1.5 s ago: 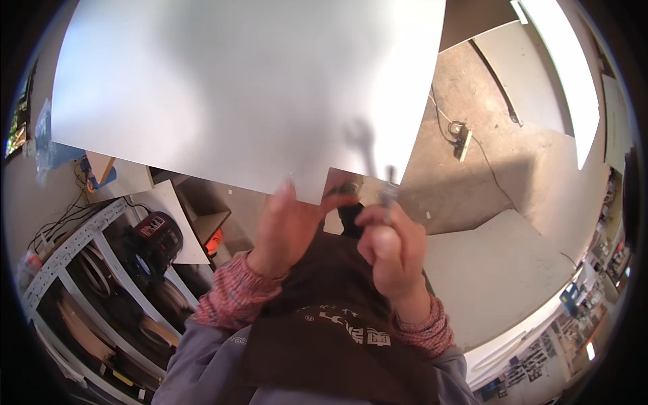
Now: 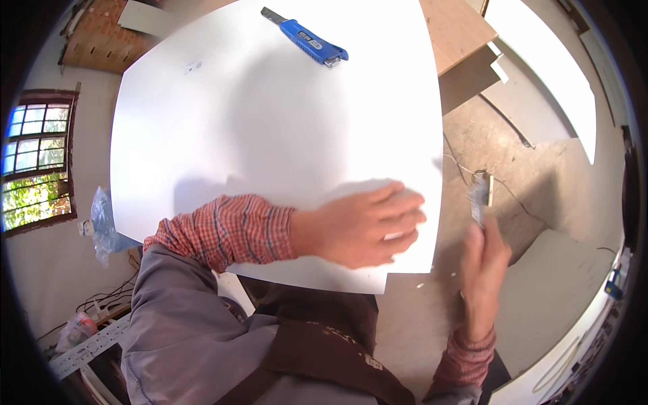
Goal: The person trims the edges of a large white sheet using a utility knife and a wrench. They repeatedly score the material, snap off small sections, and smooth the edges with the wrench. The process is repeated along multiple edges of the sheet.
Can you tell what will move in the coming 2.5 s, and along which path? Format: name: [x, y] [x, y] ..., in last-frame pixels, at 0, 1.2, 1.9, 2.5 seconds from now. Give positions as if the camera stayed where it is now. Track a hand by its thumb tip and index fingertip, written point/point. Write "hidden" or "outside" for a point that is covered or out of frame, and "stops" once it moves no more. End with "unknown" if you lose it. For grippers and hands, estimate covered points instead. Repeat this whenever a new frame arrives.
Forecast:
silver open-end wrench: [478, 211] [307, 118] stops
blue utility knife: [307, 39] [508, 237] [434, 301] [418, 299]
left hand: [393, 248]/[409, 230] [376, 244]/[398, 239] [411, 247]/[437, 253] [394, 247]/[407, 249]
right hand: [471, 224]/[471, 224] [500, 232]/[515, 219] [422, 296]/[433, 292] [405, 295]/[418, 288]

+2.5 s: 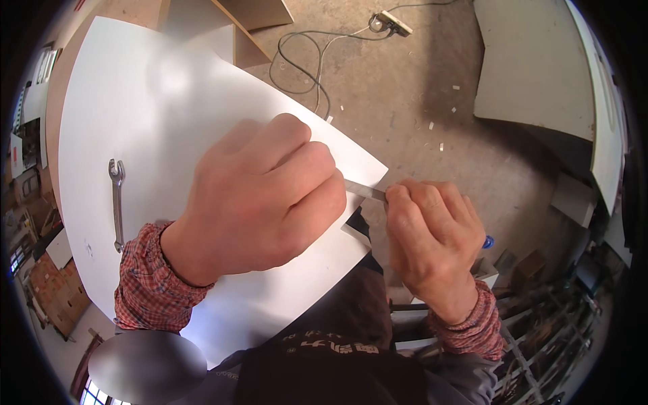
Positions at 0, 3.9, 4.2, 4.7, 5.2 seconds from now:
blue utility knife: [410, 206] [405, 180] [434, 135] [427, 169] [417, 208]
left hand: [299, 193]/[308, 179] [260, 126]/[275, 86] [272, 135]/[280, 86] [340, 164]/[355, 121] [307, 214]/[311, 200]
right hand: [396, 212]/[395, 193] [396, 192]/[398, 189] [418, 158]/[419, 153] [434, 181]/[435, 171] [400, 205]/[402, 193]

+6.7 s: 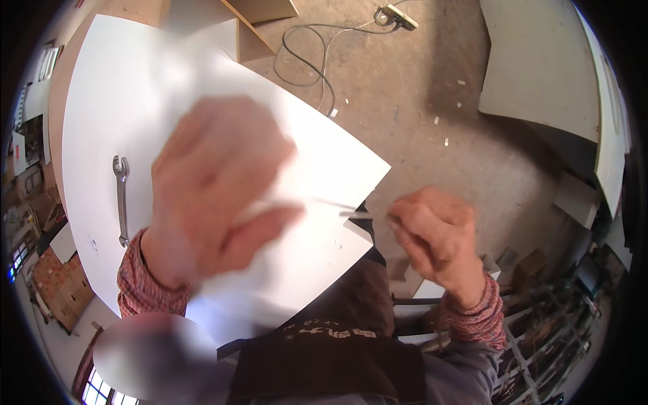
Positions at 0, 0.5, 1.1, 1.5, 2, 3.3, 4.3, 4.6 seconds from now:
large white notched panel: [177, 177] [177, 177] [177, 177] [177, 177] [177, 177] [216, 212] [222, 216] [183, 225]
blue utility knife: [405, 221] [446, 157] [402, 205] [436, 226] [399, 186] [413, 195] [418, 206] [427, 198]
left hand: [284, 202]/[278, 160] [339, 198]/[347, 133] [262, 219]/[243, 162] [318, 263]/[272, 216] [419, 302]/[421, 283] [345, 270]/[359, 229] [367, 255]/[387, 226] [380, 235]/[396, 207]
right hand: [392, 232]/[394, 223] [441, 153]/[435, 154] [406, 212]/[398, 201] [436, 228]/[424, 224] [403, 189]/[401, 188] [420, 203]/[408, 200] [416, 213]/[405, 212] [429, 208]/[429, 207]

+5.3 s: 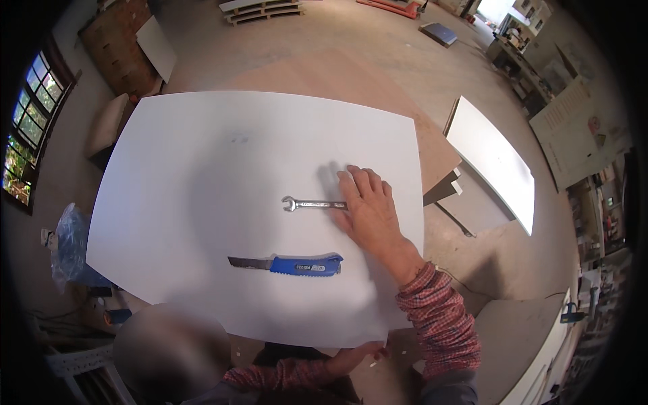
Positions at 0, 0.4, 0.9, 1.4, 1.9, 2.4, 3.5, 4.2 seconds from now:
large white notched panel: [258, 202] [287, 235] [323, 289] [333, 289] [334, 295] [336, 294] [325, 291] [297, 224]
silver open-end wrench: [322, 205] [313, 202] [420, 323] [387, 334] [382, 338] [386, 334] [389, 350] [448, 303]
blue utility knife: [288, 265] [288, 265] hidden hidden hidden hidden hidden [271, 242]
left hand: [378, 342]/[387, 340] [373, 340]/[381, 333] [340, 322]/[349, 307] [341, 319]/[353, 304] [348, 318]/[357, 308] [349, 319]/[354, 307] [358, 319]/[361, 308] [300, 269]/[307, 246]
right hand: [337, 210]/[340, 182] [326, 206]/[328, 201] [419, 325]/[412, 322] [386, 330]/[373, 329] [381, 338]/[381, 340] [386, 336]/[376, 326] [388, 359]/[387, 354] [422, 305]/[417, 308]

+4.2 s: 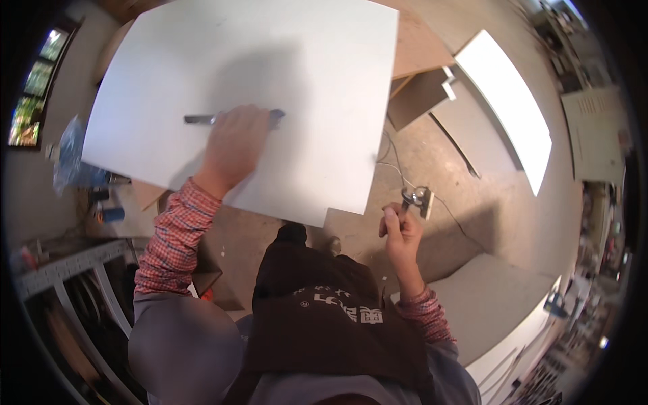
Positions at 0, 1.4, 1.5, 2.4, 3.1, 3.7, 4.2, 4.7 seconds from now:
large white notched panel: [253, 91] [235, 81] [237, 80] [213, 159] outside [325, 24] [268, 100] [244, 115]
silver open-end wrench: [407, 204] outside outside outside stops
blue utility knife: [238, 118] outside stops
left hand: [253, 139]/[261, 114] [268, 224]/[273, 214] [272, 217]/[277, 205] [201, 330]/[203, 309] [259, 84]/[261, 94] [213, 184]/[227, 177] [148, 215]/[161, 215] [143, 248]/[156, 244]
right hand: [387, 209]/[381, 212] [374, 1]/[377, 6] [376, 1]/[378, 3] [327, 227]/[305, 220] unknown

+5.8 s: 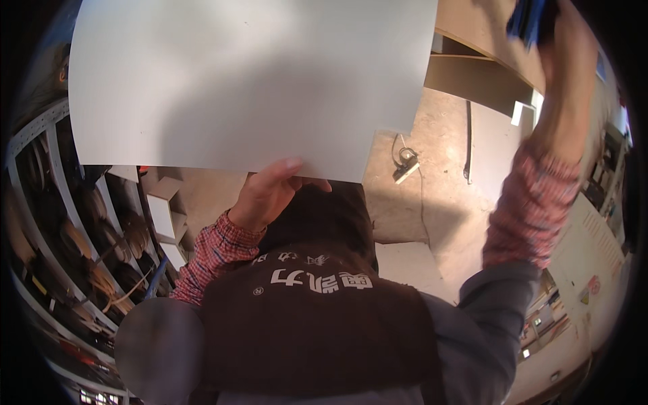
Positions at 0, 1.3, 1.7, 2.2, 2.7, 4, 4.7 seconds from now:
large white notched panel: [253, 56] [246, 59] [247, 52] [248, 50] [244, 45] [251, 45] [255, 55]
blue utility knife: [526, 15] [373, 209] [377, 194] [378, 172] [377, 158] [387, 166] [389, 159]
left hand: [295, 160]/[320, 149] [296, 164]/[326, 165] [301, 168]/[330, 163] [301, 170]/[331, 163] [298, 168]/[330, 162] [311, 173]/[337, 167] [316, 175]/[343, 172]

